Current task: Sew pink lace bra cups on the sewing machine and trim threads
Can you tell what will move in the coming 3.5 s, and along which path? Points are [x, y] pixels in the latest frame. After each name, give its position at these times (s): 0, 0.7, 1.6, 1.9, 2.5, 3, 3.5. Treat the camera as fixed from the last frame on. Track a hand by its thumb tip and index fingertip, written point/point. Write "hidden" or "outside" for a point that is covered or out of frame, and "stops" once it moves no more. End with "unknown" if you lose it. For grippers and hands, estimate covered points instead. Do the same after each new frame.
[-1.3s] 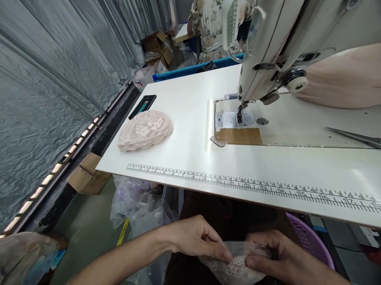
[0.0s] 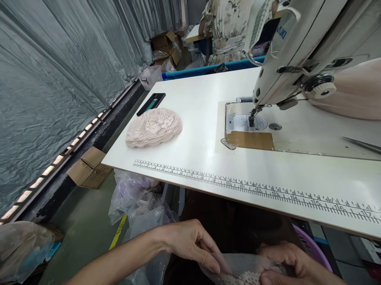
pink lace bra cup with mesh lining: [243, 272] [249, 266] [264, 247] [168, 154] [173, 99] [165, 92] [165, 92]
left hand: [227, 277]/[233, 270] [243, 277]/[232, 265] [213, 252]/[212, 230] [116, 147]/[159, 134] [155, 78]/[157, 79] [161, 120]/[165, 122] [126, 93]/[129, 100]

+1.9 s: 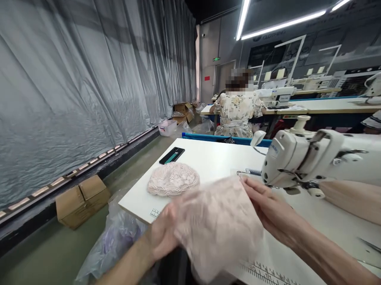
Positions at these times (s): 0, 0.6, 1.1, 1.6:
pink lace bra cup with mesh lining: [219, 226] [198, 159] [195, 157] [195, 157]
left hand: [176, 206]/[199, 198] [188, 143]/[187, 143] [190, 178]/[194, 181] [172, 155]/[171, 159]
right hand: [234, 182]/[233, 186] [212, 145]/[214, 144] [200, 178]/[203, 187] [193, 179]/[203, 186]

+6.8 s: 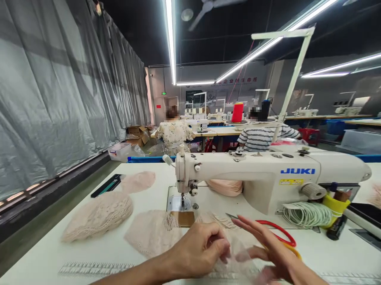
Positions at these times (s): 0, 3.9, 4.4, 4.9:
sheer pink mesh lining piece: [241, 257] outside [230, 242] [230, 236]
left hand: [232, 246]/[233, 257] outside [211, 227]/[213, 231] [203, 234]/[209, 219]

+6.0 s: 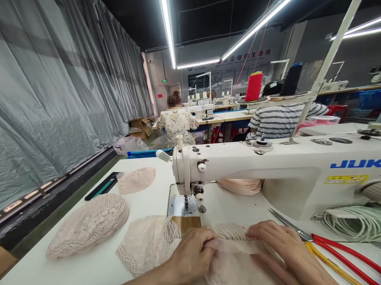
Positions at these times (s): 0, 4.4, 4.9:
pink lace cup piece: [232, 241] [266, 233] [266, 233]
sheer pink mesh lining piece: [238, 263] [270, 237] [270, 237]

